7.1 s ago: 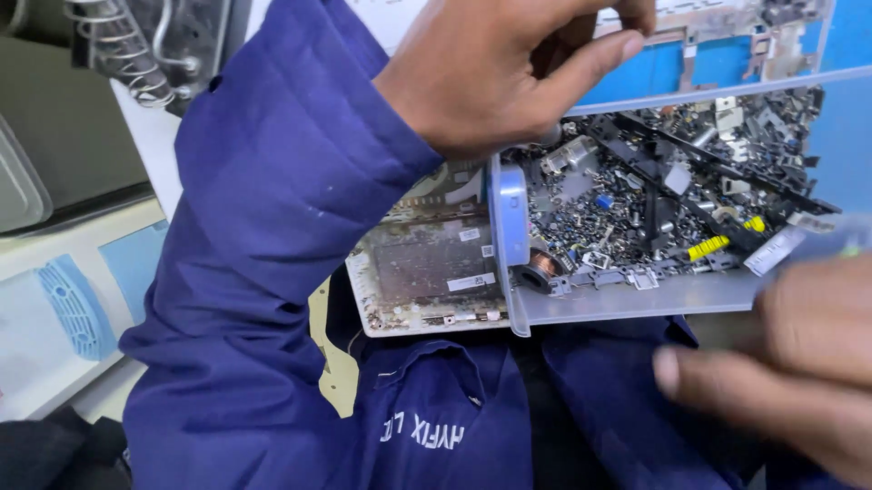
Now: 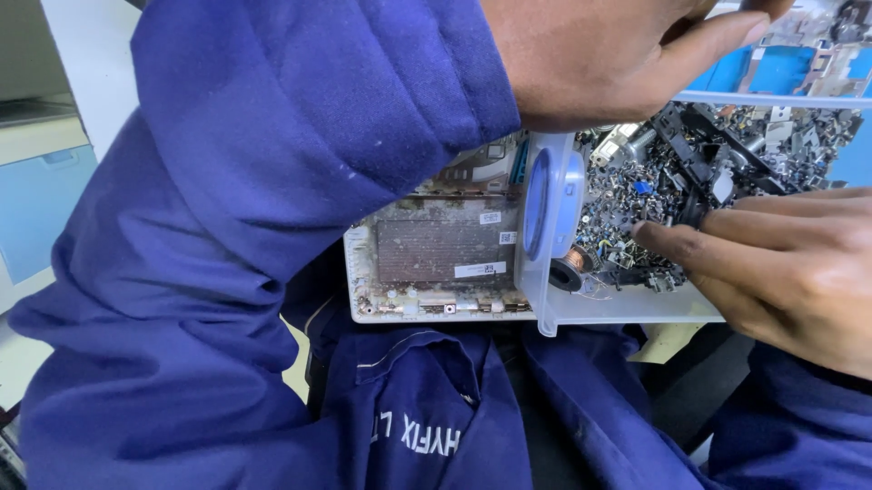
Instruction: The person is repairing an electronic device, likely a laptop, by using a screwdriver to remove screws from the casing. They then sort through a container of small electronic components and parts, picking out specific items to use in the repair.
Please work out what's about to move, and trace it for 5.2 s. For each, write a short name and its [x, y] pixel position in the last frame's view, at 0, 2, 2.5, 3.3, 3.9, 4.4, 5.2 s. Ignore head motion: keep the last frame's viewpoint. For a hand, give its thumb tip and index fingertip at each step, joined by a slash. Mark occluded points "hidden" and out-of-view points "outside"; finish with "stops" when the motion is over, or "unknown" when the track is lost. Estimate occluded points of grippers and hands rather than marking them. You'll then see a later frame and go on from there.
right hand: [683, 257]/[640, 230] [673, 249]/[621, 209] [627, 237]/[636, 232] [645, 235]/[667, 240] [678, 248]/[681, 240] [806, 335]/[758, 287] [766, 378]/[787, 340]

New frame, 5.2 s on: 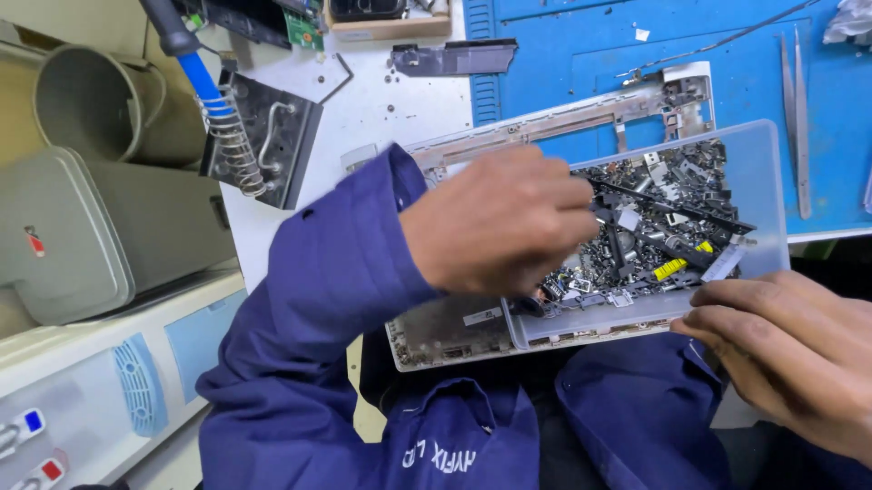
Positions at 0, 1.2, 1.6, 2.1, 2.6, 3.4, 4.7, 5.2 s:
clear plastic container of small parts: [647, 234] [647, 234] [647, 234] [647, 234] [649, 218] [629, 224] [831, 26] [831, 26]
green precision screwdriver: hidden hidden hidden [773, 399] [758, 351] hidden outside [795, 123]
left hand: [576, 227]/[547, 240] [580, 254]/[592, 255] [649, 305]/[643, 304] [615, 316]/[620, 310] [589, 351]/[594, 325] [623, 355]/[623, 321] [650, 108]/[660, 78] [660, 110]/[674, 97]
right hand: [687, 346]/[691, 312] [720, 383]/[716, 349] [744, 370]/[702, 336] [700, 367]/[675, 333] [707, 330]/[667, 305] [671, 333]/[658, 300] [845, 118]/[845, 105] [760, 105]/[747, 103]

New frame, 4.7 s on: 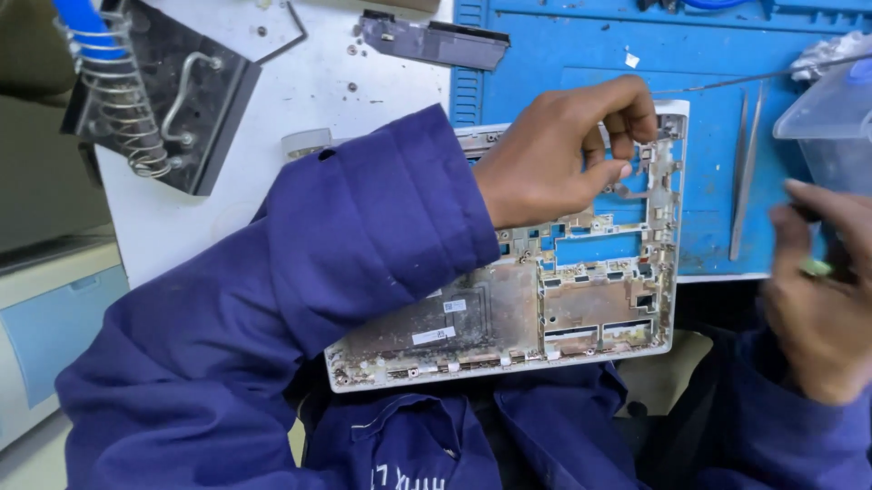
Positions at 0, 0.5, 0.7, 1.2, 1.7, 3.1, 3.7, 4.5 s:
green precision screwdriver: [816, 268] [743, 195] [741, 199] [735, 210] [723, 210] [739, 216] [753, 189] [729, 171]
left hand: [633, 162]/[654, 139] [644, 167]/[661, 159] [642, 169]/[661, 151] [667, 163]/[672, 149] [662, 158]/[668, 143] [655, 164]/[668, 144] [642, 182]/[660, 147] [629, 179]/[624, 162]
right hand: [785, 199]/[789, 190] [716, 171]/[705, 167] [814, 267]/[788, 208] [817, 246]/[768, 216] [790, 244]/[749, 216] [738, 221]/[740, 203] [775, 198]/[749, 187] [736, 180]/[736, 167]

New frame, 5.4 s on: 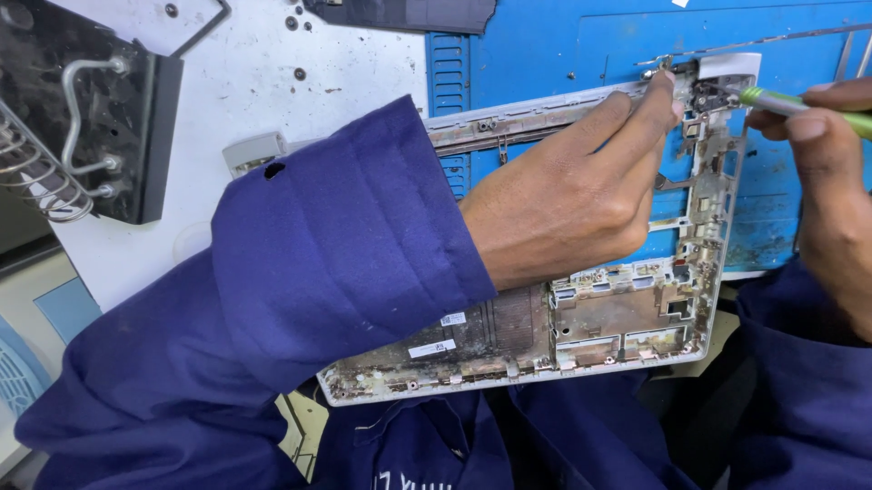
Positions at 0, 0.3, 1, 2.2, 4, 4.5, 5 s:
clear plastic container of small parts: outside outside outside outside hidden hidden [743, 399]
green precision screwdriver: [793, 109] [809, 84] [849, 113] [828, 237] hidden hidden [670, 479]
left hand: [645, 146]/[647, 118] [642, 149]/[625, 166] [633, 88]/[749, 77] [668, 103]/[671, 157] [826, 209]/[812, 291] outside outside
right hand: [801, 119]/[804, 96] [806, 95]/[787, 78] [793, 87]/[816, 83] [797, 220]/[825, 205] unknown

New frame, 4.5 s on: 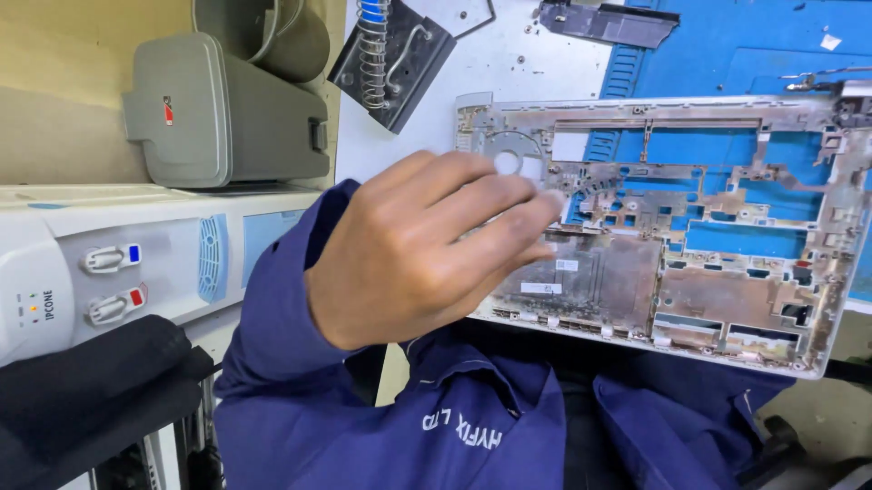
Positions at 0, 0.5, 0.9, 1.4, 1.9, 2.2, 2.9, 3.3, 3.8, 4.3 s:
clear plastic container of small parts: hidden [821, 308] [721, 279] [716, 276] [708, 287] [698, 286] [710, 278] stops
green precision screwdriver: hidden [744, 457] [771, 449] [807, 438] [827, 425] [847, 426] [773, 404] [781, 411] [765, 405] [755, 398]
left hand: [560, 243]/[544, 210] [660, 361]/[670, 318] [653, 254]/[674, 242] [630, 272]/[647, 277] [611, 277]/[621, 291] [641, 322]/[680, 300] [662, 321]/[668, 263] [669, 323]/[659, 291] [665, 337]/[661, 307] [615, 260]/[648, 248]

